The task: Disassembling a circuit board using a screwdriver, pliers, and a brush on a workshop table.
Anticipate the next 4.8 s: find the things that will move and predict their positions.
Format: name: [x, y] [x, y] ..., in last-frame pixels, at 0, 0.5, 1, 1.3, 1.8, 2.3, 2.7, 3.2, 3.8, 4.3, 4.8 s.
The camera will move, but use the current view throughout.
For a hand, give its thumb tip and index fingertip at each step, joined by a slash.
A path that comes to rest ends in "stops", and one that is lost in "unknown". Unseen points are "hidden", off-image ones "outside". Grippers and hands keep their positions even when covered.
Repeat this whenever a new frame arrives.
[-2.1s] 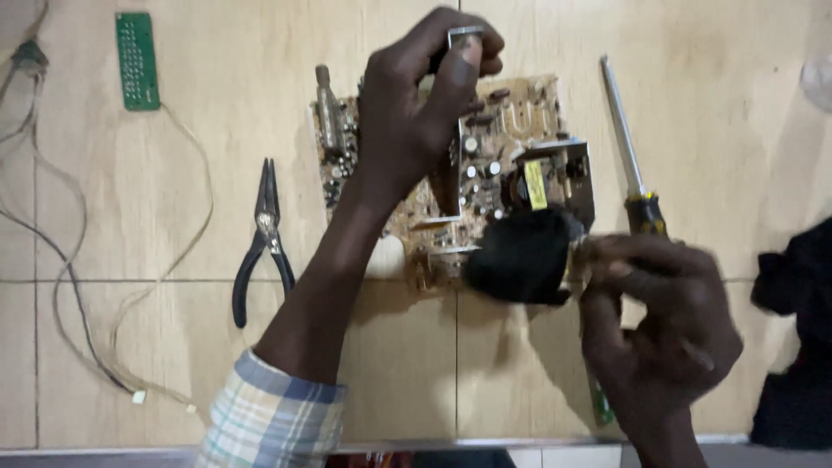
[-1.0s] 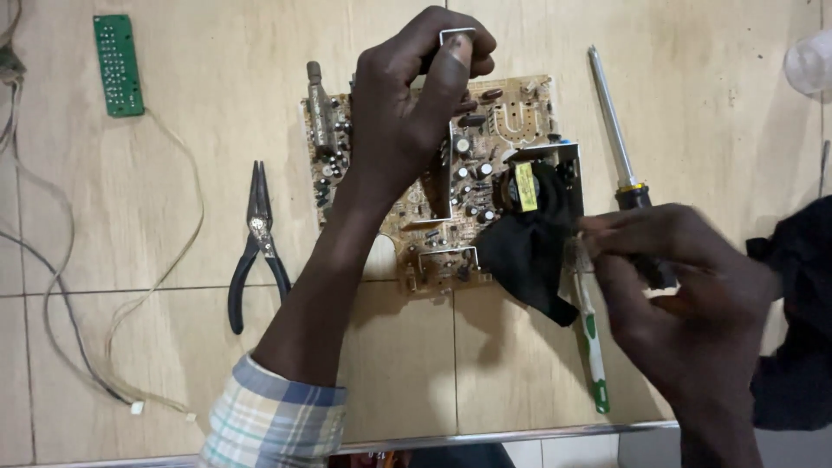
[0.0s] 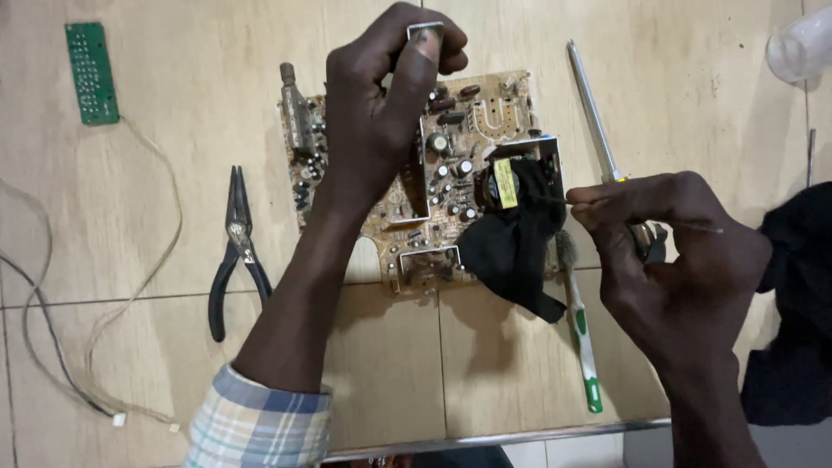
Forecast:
small black cloth: [511, 250] [511, 248] [506, 250] [510, 250] [505, 254] [511, 253] [510, 250] [509, 247] [506, 253] [492, 258] [481, 276]
thin metal rod: [630, 213] [608, 200] [601, 205] [598, 208] [598, 221] [597, 234] [594, 219] [612, 223] [618, 226] [612, 286] [593, 327]
right hand: [600, 190]/[595, 218] [591, 191]/[575, 206] [586, 207]/[571, 213] [575, 199]/[566, 223] [571, 209]/[567, 230] [584, 212]/[577, 233] [578, 211]/[561, 220] [592, 202]/[585, 230] [581, 212]/[590, 249] [560, 265]/[562, 292] [562, 310]/[583, 359]

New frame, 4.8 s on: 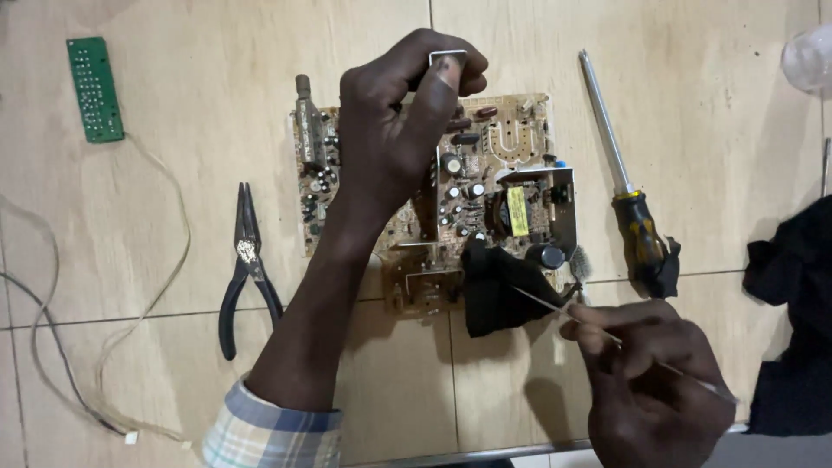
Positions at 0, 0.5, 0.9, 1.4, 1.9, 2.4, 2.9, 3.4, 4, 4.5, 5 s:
small black cloth: [504, 289] [504, 273] [497, 276] [480, 229] [489, 237] [481, 224] [482, 222] [470, 223] [486, 242] [474, 251] [482, 254]
thin metal rod: [621, 343] [604, 340] [566, 323] [529, 274] [541, 289] [531, 264] [524, 265] [513, 257] [564, 289] [597, 304] [626, 317]
right hand: [589, 325]/[611, 377] [573, 312]/[570, 367] [543, 299]/[537, 327] [518, 249]/[508, 292] [518, 255]/[526, 325] [504, 234]/[516, 305] [491, 242]/[514, 308] [499, 230]/[524, 298] [532, 262]/[525, 294] [512, 289]/[528, 335] [577, 295]/[590, 343]

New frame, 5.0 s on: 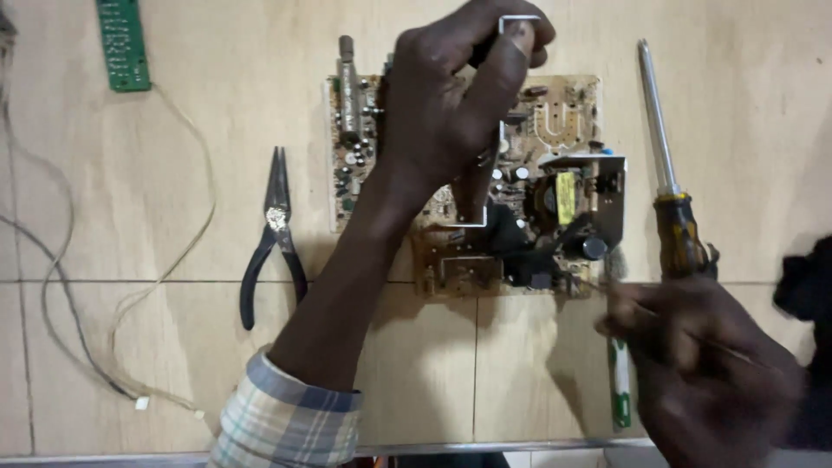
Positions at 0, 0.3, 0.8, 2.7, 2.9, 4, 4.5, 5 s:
small black cloth: [520, 247] [526, 247] [538, 252] [481, 354] stops
thin metal rod: [670, 325] [618, 311] [647, 296] hidden [755, 392] [721, 218] [722, 212] [715, 214]
left hand: [520, 34]/[549, 38] [531, 38]/[557, 45] [529, 39]/[556, 46] [529, 47]/[554, 49] [525, 51]/[544, 55] [556, 51]/[570, 24] [558, 42]/[562, 41] [554, 42]/[571, 25]
right hand: [618, 298]/[628, 348] [586, 289]/[617, 375] [606, 271]/[616, 311] [605, 380]/[575, 360] [728, 367]/[694, 376] [685, 199]/[654, 204] [682, 195]/[652, 201] [679, 195]/[650, 203]

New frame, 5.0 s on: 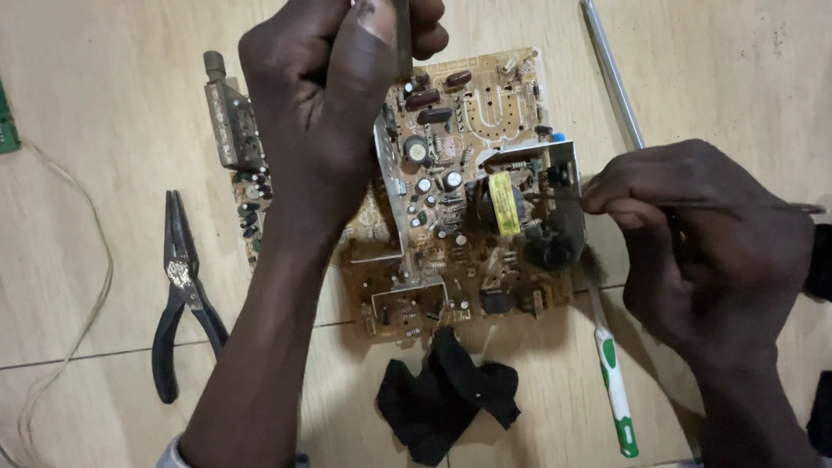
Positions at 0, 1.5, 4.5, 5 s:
thin metal rod: [673, 203] [685, 208] [613, 222] [607, 224]
right hand: [621, 185]/[596, 196] [617, 191]/[618, 198] [624, 233]/[614, 237] [602, 216]/[584, 232]

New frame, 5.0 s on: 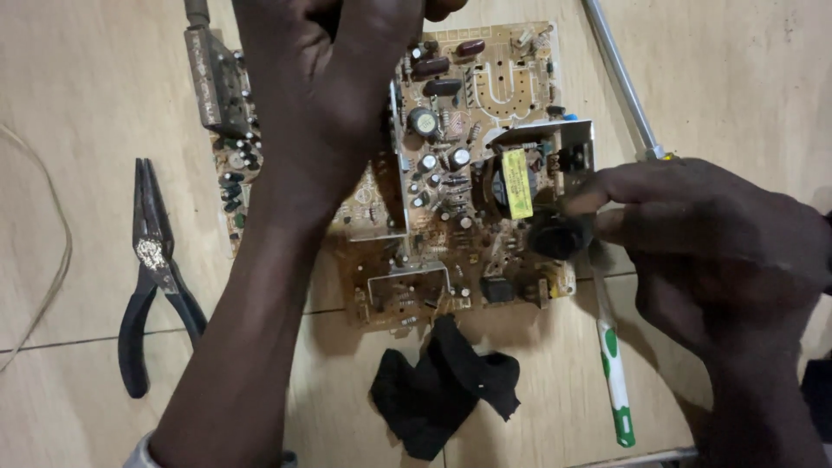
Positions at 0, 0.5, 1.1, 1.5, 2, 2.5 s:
thin metal rod: [624, 214] [632, 212] [678, 276] [695, 267] hidden hidden
right hand: [618, 207]/[600, 222] [639, 215]/[640, 228] [628, 279]/[609, 248] [637, 264]/[599, 231] [610, 194]/[610, 189] [626, 262]/[567, 244]

